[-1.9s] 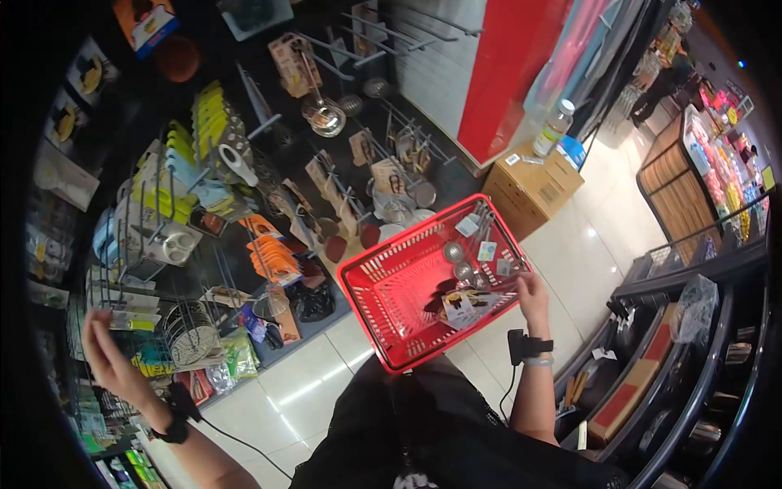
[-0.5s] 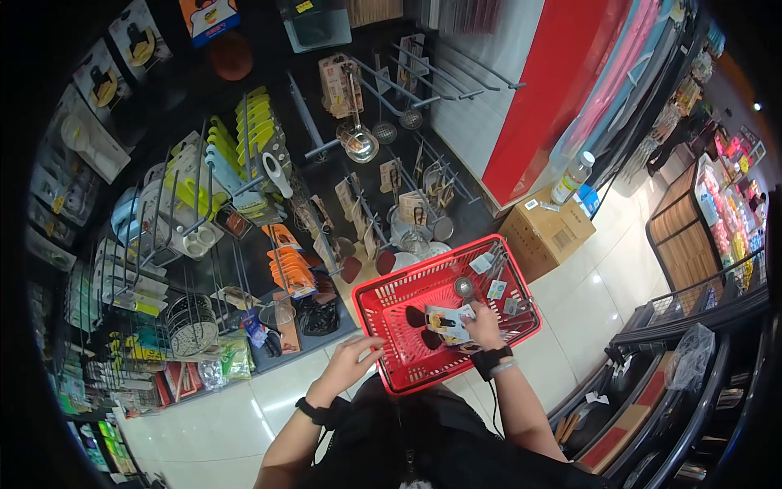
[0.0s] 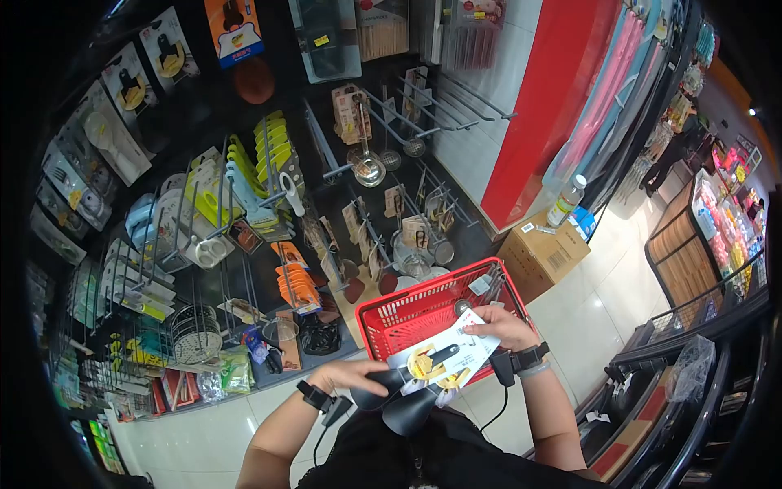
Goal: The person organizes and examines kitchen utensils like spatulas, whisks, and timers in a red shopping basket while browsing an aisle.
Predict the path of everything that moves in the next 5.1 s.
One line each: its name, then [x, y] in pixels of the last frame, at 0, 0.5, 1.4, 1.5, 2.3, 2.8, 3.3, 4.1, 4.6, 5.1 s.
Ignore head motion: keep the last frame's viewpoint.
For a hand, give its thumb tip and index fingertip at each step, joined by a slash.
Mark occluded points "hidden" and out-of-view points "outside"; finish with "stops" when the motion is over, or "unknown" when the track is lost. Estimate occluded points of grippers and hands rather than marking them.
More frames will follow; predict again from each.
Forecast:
black rice paddle on white card: [418, 366] [390, 355] [104, 143] [102, 131] [145, 90] [170, 77] stops
black rice paddle on white card: hidden hidden hidden hidden hidden hidden [271, 279] hidden [84, 130] [90, 120]
black rice paddle on white card: [445, 385] [429, 356] [418, 306] [423, 307] [430, 303] [429, 289] [356, 263] [357, 315] [379, 306] [365, 295]
left hand: [385, 387]/[397, 373] [385, 396]/[393, 386] [114, 195]/[124, 203] [110, 184]/[123, 193] [143, 118]/[154, 124] [169, 140]/[168, 142] [282, 338]/[291, 326] [58, 274]/[71, 257] [108, 171]/[119, 164] [144, 212]/[147, 205]
right hand: [466, 327]/[458, 323] [431, 360]/[417, 342] [418, 321]/[407, 303] [420, 320]/[411, 300] [426, 319]/[423, 292] [420, 307]/[423, 274] [336, 290]/[348, 236] [357, 336]/[351, 296] [376, 327]/[374, 294] [361, 315]/[359, 283]

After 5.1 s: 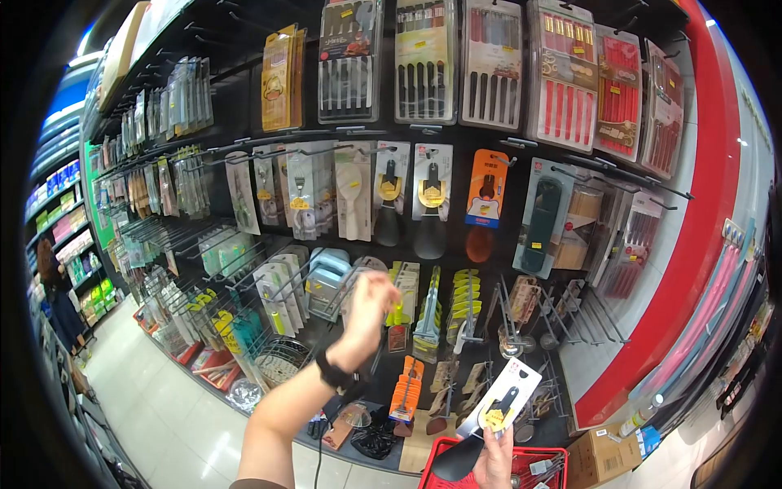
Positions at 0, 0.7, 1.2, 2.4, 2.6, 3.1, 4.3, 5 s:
black rice paddle on white card: [492, 422] [344, 236] [361, 211] [379, 199] stops
black rice paddle on white card: hidden hidden hidden hidden hidden hidden [503, 483] [487, 471]
left hand: [389, 286]/[389, 282] [338, 288]/[345, 291] [352, 245]/[359, 251] [408, 400]/[416, 402] [423, 434]/[427, 436] [418, 454]/[421, 455] [451, 463]/[452, 467] [430, 488]/outside
right hand: [488, 430]/[494, 413] [453, 425]/[465, 395] [471, 434]/[481, 410] outside outside outside outside [537, 483]/[523, 472]

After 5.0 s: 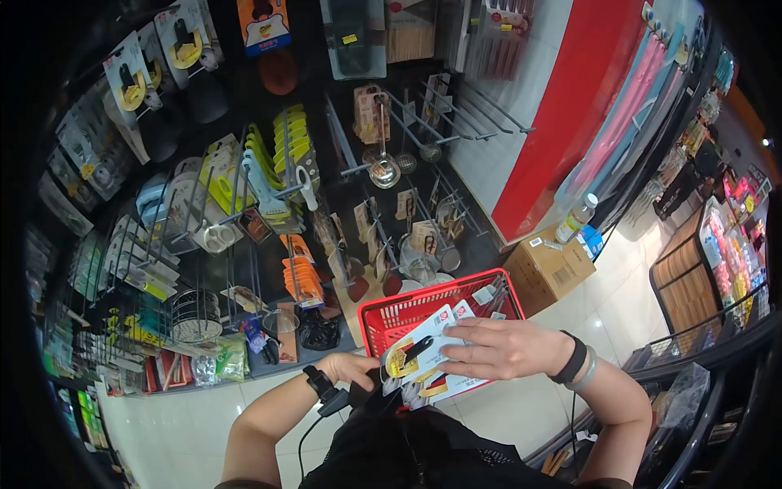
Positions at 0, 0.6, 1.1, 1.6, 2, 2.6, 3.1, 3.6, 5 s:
black rice paddle on white card: [406, 358] [368, 298] [286, 269] [99, 106] [156, 70] [159, 60] stops
black rice paddle on white card: [435, 378] [414, 279] [397, 256] [398, 275] [404, 274] [399, 257] [311, 260] [84, 155] [129, 105]
black rice paddle on white card: hidden [434, 271] [439, 261] [437, 262] [444, 262] [443, 246] [367, 243] [340, 279] [286, 223]
left hand: [368, 387]/[391, 381] [382, 349]/[386, 326] [311, 302]/[309, 289] [122, 130]/[137, 158] [168, 84]/[169, 113] [192, 150]/[186, 146] [270, 323]/[268, 315] [86, 221]/[100, 219] [254, 315]/[265, 306]
right hand: [478, 361]/[449, 354] [426, 304]/[411, 281] [403, 287]/[376, 272] [406, 301]/[381, 293] [411, 299]/[389, 291] [410, 278]/[395, 267] [317, 292]/[314, 279] [324, 309]/[317, 308] [314, 310]/[305, 257]

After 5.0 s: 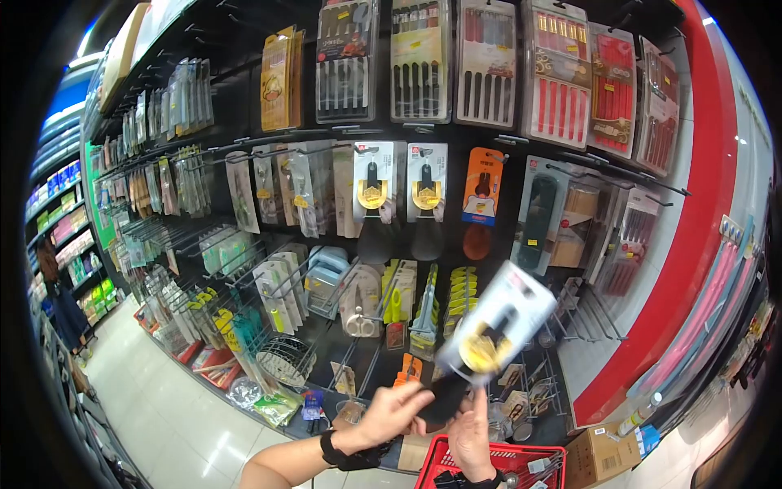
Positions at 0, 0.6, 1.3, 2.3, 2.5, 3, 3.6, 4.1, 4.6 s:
black rice paddle on white card: [478, 355] [409, 220] [423, 204] stops
steel skimmer with tag: hidden hidden hidden hidden hidden outside outside [505, 474] [509, 457]
left hand: [428, 394]/[432, 393] [395, 268]/[403, 278] [396, 262]/[406, 268] [431, 477]/[434, 466] [426, 479]/[428, 468] [422, 487]/[422, 477] [437, 487]/[441, 477] [470, 484]/[469, 469] [473, 475]/[471, 471]
right hand: [471, 406]/[470, 378] [473, 421]/[477, 400] [586, 463]/[578, 459] [550, 481]/[555, 478] [540, 483]/[543, 483] [535, 482]/[537, 485] [540, 488]/[547, 486] [546, 461]/[548, 452] [543, 439]/[553, 425]

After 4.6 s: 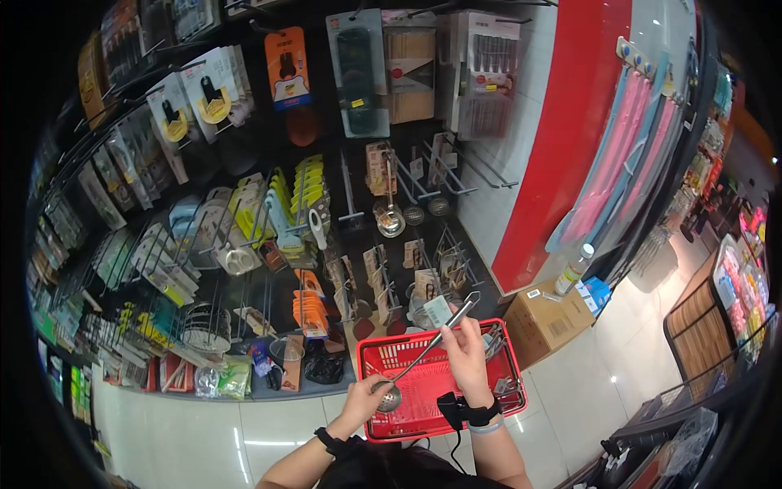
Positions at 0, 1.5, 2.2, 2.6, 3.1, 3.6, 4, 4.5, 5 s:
steel skimmer with tag: [424, 352] [462, 223] [451, 204] stops
left hand: [391, 383]/[389, 379] [340, 408]/[337, 408] [368, 417]/[363, 414] [382, 416]/[378, 412] [388, 435]/[383, 431] [404, 442]/[397, 437] [394, 437]/[388, 432] [390, 430]/[386, 426] [393, 421]/[387, 418]
right hand: [443, 327]/[450, 306] [463, 188]/[466, 180] [475, 243]/[471, 237] [504, 337]/[510, 329] [498, 342]/[506, 335] [500, 340]/[506, 332] [496, 334]/[505, 326] [482, 343]/[488, 336] [491, 307]/[492, 296]

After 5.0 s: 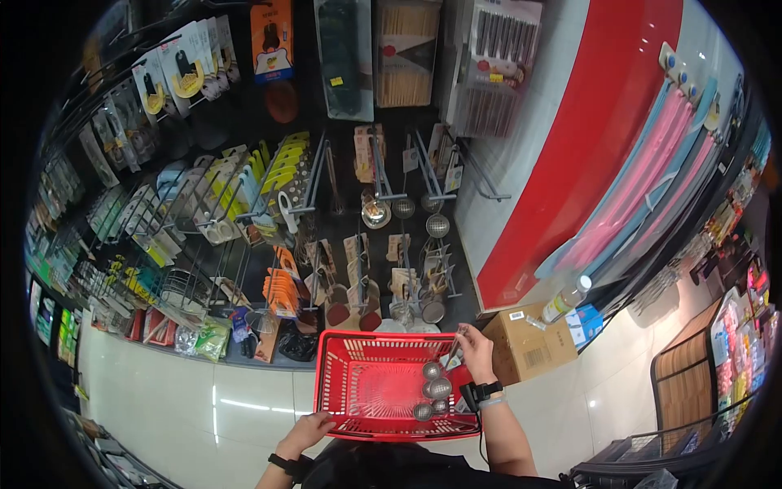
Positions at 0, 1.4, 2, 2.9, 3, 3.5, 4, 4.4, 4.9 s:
steel skimmer with tag: [447, 355] [416, 195] [408, 198] stops
steel skimmer with tag: hidden [436, 355] [436, 355] [452, 359] [451, 358] [440, 336] [441, 250] [452, 243] [438, 200]
left hand: [335, 421]/[331, 416] [297, 430]/[294, 426] [315, 419]/[313, 415] [328, 422]/[323, 417] stops
right hand: [460, 327]/[464, 315] [409, 149]/[417, 140] [433, 262]/[434, 258] [475, 346]/[476, 344] [472, 348]/[474, 346] [456, 313]/[459, 314] [490, 205]/[489, 205] [494, 188]/[496, 187] [472, 158]/[472, 154]

